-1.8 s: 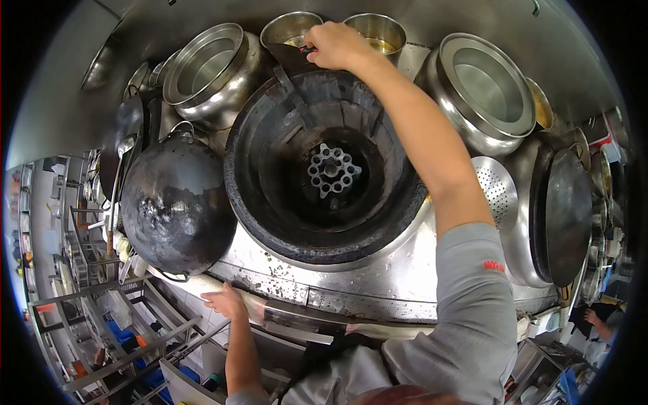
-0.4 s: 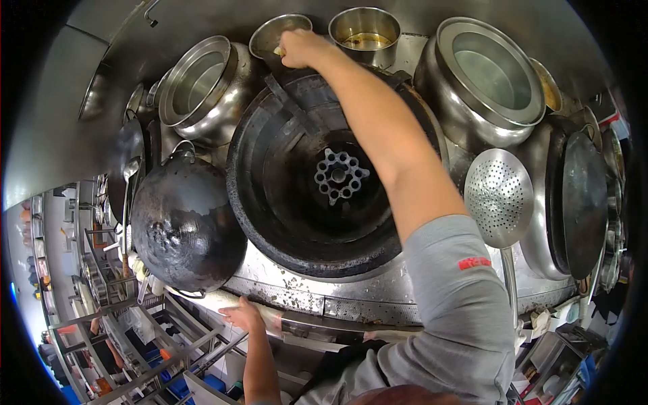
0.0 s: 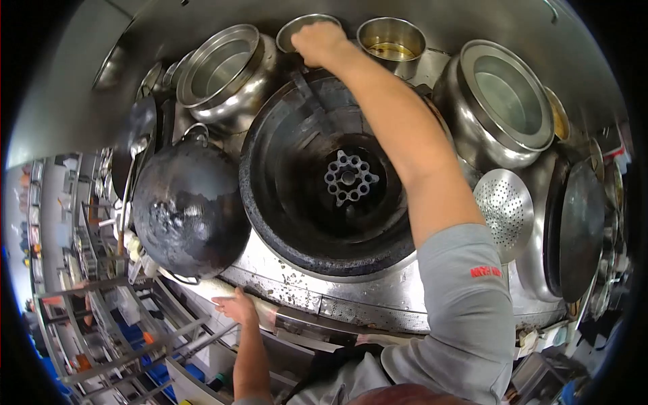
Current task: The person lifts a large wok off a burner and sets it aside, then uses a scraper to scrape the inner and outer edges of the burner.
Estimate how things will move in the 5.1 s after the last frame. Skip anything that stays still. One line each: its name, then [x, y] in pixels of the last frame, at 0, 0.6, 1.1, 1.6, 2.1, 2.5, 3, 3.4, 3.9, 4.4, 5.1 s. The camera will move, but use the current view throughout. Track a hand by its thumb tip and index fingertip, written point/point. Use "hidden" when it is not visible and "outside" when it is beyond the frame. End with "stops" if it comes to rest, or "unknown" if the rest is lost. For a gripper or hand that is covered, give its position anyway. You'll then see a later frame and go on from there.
scraper with black and red handle: [296, 59] [337, 70] [333, 69] [328, 74] [333, 70] [342, 95] [308, 110] [305, 101] [308, 98] [316, 54] [328, 38]
right hand: [312, 54]/[308, 48] [352, 70]/[348, 66] [347, 68]/[341, 65] [340, 69]/[336, 65] [334, 76]/[338, 66] [350, 104]/[346, 85] [317, 121]/[315, 107] [316, 114]/[315, 104] [315, 101]/[313, 92] [329, 52]/[322, 45] [310, 20]/[323, 24]

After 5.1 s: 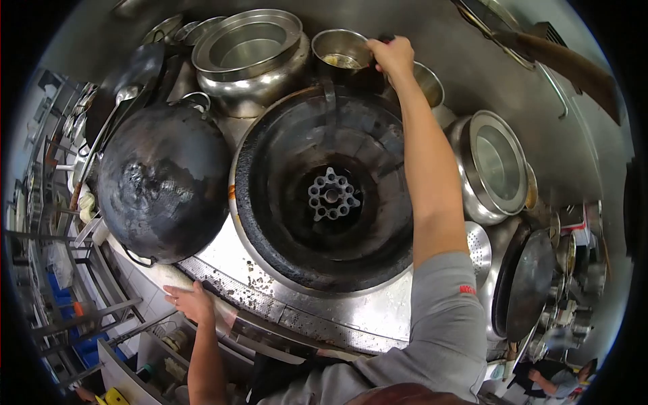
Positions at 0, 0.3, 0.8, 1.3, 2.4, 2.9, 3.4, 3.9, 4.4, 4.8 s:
scraper with black and red handle: [377, 65] [374, 73] [411, 137] [461, 278] [372, 171] [379, 64] [385, 66] [393, 77] [387, 85] [406, 80]
left hand: [195, 283]/[163, 287] [195, 282]/[163, 286] [199, 280]/[165, 290] [208, 308]/[188, 289] [207, 300]/[203, 294] [210, 301]/[211, 289] stops
right hand: [370, 42]/[377, 51] [371, 54]/[377, 59] [384, 124]/[391, 134] [433, 250]/[435, 254] [374, 147]/[382, 152] [376, 58]/[380, 62] [385, 56]/[388, 60] [400, 70]/[401, 73] [394, 77]/[396, 80] [411, 67]/[412, 71]

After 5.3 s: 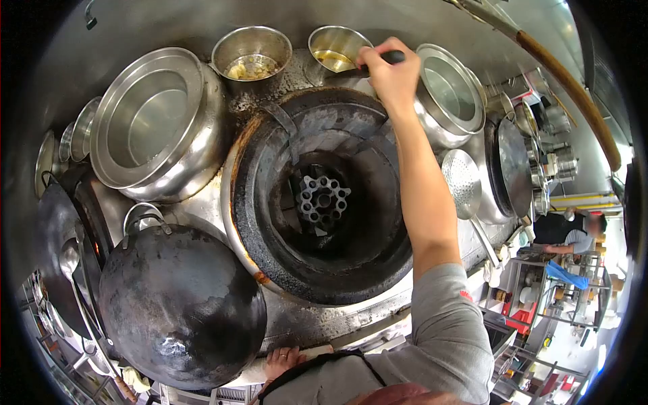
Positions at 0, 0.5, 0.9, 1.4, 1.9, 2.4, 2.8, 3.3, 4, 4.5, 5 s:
scraper with black and red handle: [362, 69] [351, 80] [414, 203] [402, 294] [429, 304] [454, 312] [442, 324] [448, 320] [457, 309] [414, 297] [417, 239]
left hand: [303, 358]/[296, 348] [303, 357]/[295, 347] [302, 356]/[296, 348] [322, 390]/[318, 385] [361, 344]/[354, 330] [352, 338]/[346, 324] [361, 328]/[359, 318] [345, 328]/[340, 324] [349, 350]/[342, 339] [318, 387]/[314, 381] [305, 366]/[301, 356]
right hand: [361, 56]/[365, 60] [350, 66]/[356, 72] [403, 202]/[414, 197] [384, 291]/[390, 291] [420, 329]/[426, 324] [456, 318]/[461, 306] [456, 335]/[465, 319] [459, 323]/[462, 315] [462, 307]/[463, 301] [396, 306]/[416, 287] [404, 244]/[416, 225]

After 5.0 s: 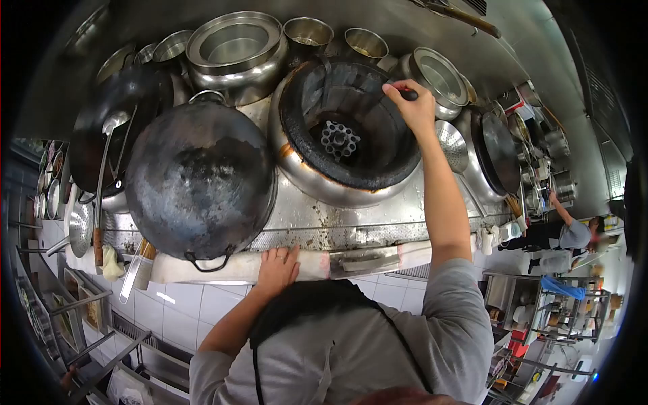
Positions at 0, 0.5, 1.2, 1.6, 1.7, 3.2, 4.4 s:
scraper with black and red handle: [396, 91] [356, 48] [344, 37] [339, 42] [346, 36] [340, 36] [322, 46]
right hand: [387, 87]/[395, 87] [355, 42]/[358, 43] [341, 33]/[345, 34] [337, 40]/[341, 41] [344, 29]/[349, 32] [337, 32]/[342, 35] [317, 39]/[323, 41]

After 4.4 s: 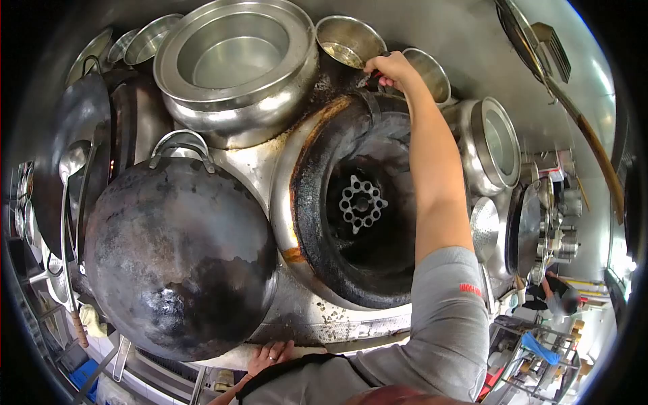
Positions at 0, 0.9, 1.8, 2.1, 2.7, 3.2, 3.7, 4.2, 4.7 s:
scraper with black and red handle: [371, 75] [405, 79] [524, 246] [519, 176] [475, 117] [466, 111] [456, 112] [488, 147] [480, 155]
left hand: [290, 362]/[291, 344] [290, 358]/[290, 342] [295, 365]/[293, 353] [304, 355]/[297, 349] stops
right hand: [366, 62]/[374, 67] [405, 76]/[414, 84] [546, 236]/[531, 241] [530, 172]/[522, 172] [481, 111]/[479, 110] [469, 103]/[468, 108] [459, 105]/[459, 111] [491, 138]/[490, 143] [485, 149]/[482, 150]

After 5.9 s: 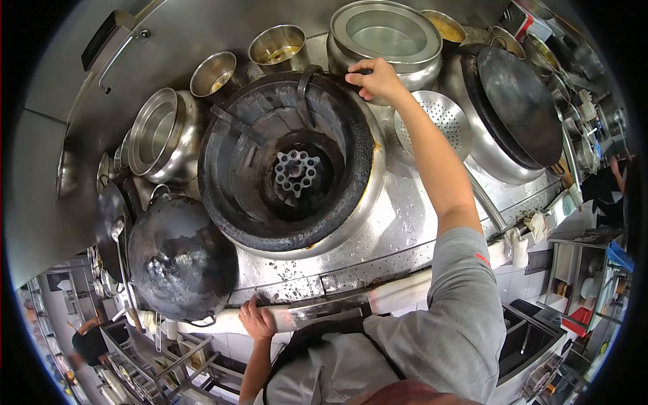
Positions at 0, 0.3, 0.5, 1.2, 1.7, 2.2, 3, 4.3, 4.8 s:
scraper with black and red handle: [352, 81] [340, 70] [331, 72] [339, 78] [327, 79] [341, 70] [322, 88] [312, 85] [319, 84]
right hand: [347, 74]/[352, 73] [342, 73]/[340, 69] [334, 71]/[333, 69] [339, 81]/[340, 74] [326, 78]/[327, 70] [338, 72]/[340, 67] [318, 89]/[322, 81] [315, 88]/[315, 83] [317, 86]/[319, 79]

